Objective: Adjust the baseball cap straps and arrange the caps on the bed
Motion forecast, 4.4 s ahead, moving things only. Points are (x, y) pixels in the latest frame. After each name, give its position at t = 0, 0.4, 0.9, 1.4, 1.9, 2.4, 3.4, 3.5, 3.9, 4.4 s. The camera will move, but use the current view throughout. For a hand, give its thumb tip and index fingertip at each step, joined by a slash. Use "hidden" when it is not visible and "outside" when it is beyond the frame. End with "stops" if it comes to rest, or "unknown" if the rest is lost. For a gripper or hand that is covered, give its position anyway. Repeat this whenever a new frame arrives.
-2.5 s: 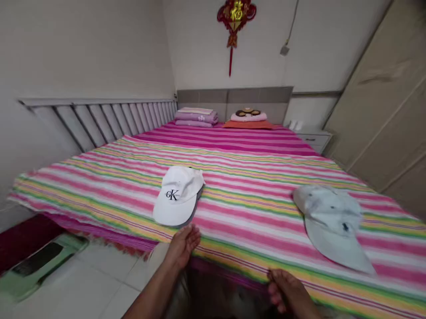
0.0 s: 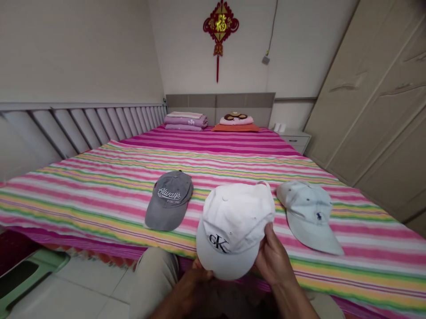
white CK baseball cap: (234, 227) (236, 247) (246, 255) (249, 269) (247, 280) (240, 292) (252, 293) (253, 293) (249, 299) (248, 301)
left hand: (214, 275)/(215, 255) (203, 237)/(209, 231) (215, 229)/(219, 220) (215, 229)/(220, 223) (224, 219)/(226, 218) (230, 226)/(234, 218) (232, 222)/(233, 212) (230, 224)/(231, 213) (231, 229)/(233, 220) (226, 236)/(230, 233)
right hand: (269, 220)/(251, 211) (270, 226)/(252, 222) (279, 241)/(256, 243) (288, 248)/(268, 251) (292, 257)/(276, 252) (286, 236)/(276, 236) (316, 226)/(307, 227) (315, 226)/(307, 228) (296, 235)/(288, 247) (291, 237)/(283, 243)

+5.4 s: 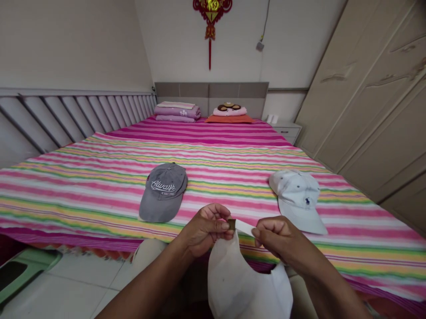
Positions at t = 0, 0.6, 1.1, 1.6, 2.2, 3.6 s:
white CK baseball cap: (247, 284) (248, 286) (247, 286) (247, 287) (247, 286) (251, 268)
left hand: (231, 225)/(227, 215) (237, 230)/(234, 219) (244, 242)/(246, 226) (243, 238)/(241, 225) (238, 229)/(238, 223) (217, 202)/(220, 206)
right hand: (251, 231)/(263, 247) (249, 229)/(256, 245) (246, 229)/(256, 246) (244, 231)/(250, 241) (248, 229)/(253, 239) (274, 215)/(271, 220)

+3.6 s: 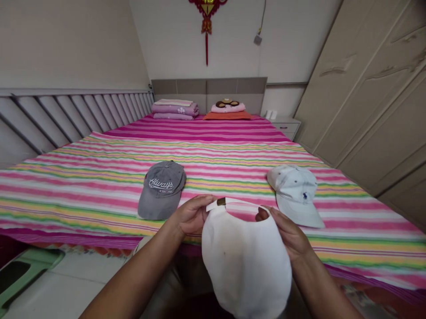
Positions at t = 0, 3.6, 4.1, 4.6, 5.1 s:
white CK baseball cap: (246, 261) (219, 246) (214, 243) (240, 213) (251, 186)
right hand: (269, 210)/(267, 215) (252, 217)/(229, 218) (247, 284)/(230, 265) (263, 245)/(253, 228) (266, 207)/(267, 201)

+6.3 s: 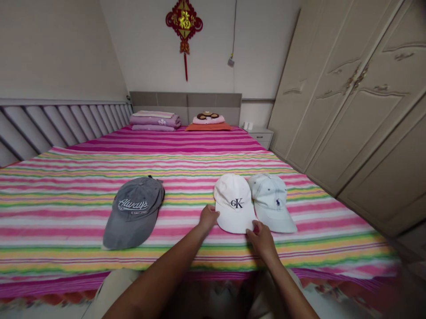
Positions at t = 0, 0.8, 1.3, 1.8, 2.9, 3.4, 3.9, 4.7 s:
white CK baseball cap: (234, 203) (225, 207) stops
gray Always baseball cap: (134, 211) (134, 211) (134, 211) (134, 211) (185, 241) (190, 256) (187, 264) (184, 279)
left hand: (220, 213)/(218, 208) (164, 249)/(163, 247) (120, 252)/(120, 254) (120, 240)/(116, 243) (169, 291)/(175, 263) (130, 255)/(154, 252) unknown
right hand: (249, 228)/(250, 222) (209, 271)/(204, 266) (203, 278)/(200, 276) (203, 278)/(201, 282) (220, 219)/(207, 225) (212, 239)/(206, 236) (211, 240)/(209, 236) (221, 243)/(211, 250)

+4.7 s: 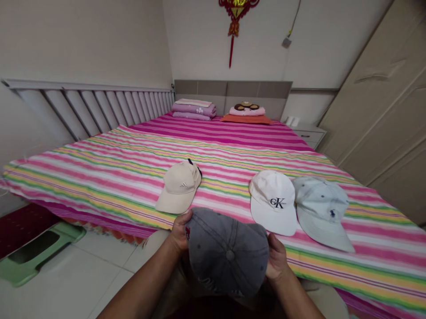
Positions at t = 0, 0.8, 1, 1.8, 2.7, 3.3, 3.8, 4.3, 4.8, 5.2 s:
gray Always baseball cap: (228, 253) (232, 263) (230, 266) (231, 272) (234, 274) (230, 275) stops
left hand: (193, 211)/(213, 215) (209, 219)/(217, 216) (212, 220)/(218, 221) (227, 227)/(230, 226) (234, 230)/(235, 226) (232, 230)/(232, 223) (231, 230)/(231, 223) (231, 230)/(232, 224) (231, 236)/(235, 227) (231, 238)/(235, 231)
right hand: (272, 233)/(258, 236) (277, 237)/(254, 228) (271, 234)/(255, 230) (256, 224)/(254, 228) (247, 225)/(250, 233) (241, 228)/(244, 238) (241, 224)/(244, 239) (239, 225)/(240, 234) (237, 231)/(243, 230) (239, 232)/(244, 232)

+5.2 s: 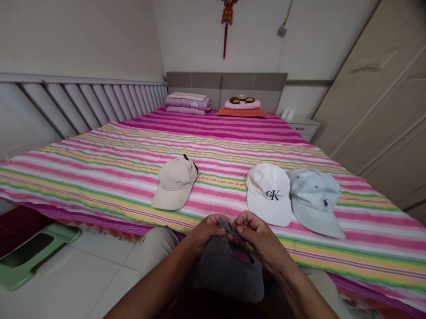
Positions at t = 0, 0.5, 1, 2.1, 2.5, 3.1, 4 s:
left hand: (227, 232)/(231, 225) (228, 233)/(233, 230) (230, 243)/(229, 238) (237, 243)/(241, 242) (236, 242)/(242, 240) (235, 241)/(239, 242) (234, 237)/(238, 238)
right hand: (235, 225)/(240, 225) (232, 228)/(226, 224) (232, 224)/(230, 229) (242, 219)/(242, 231) (242, 225)/(242, 230) (241, 234)/(243, 238) (246, 223)/(251, 227)

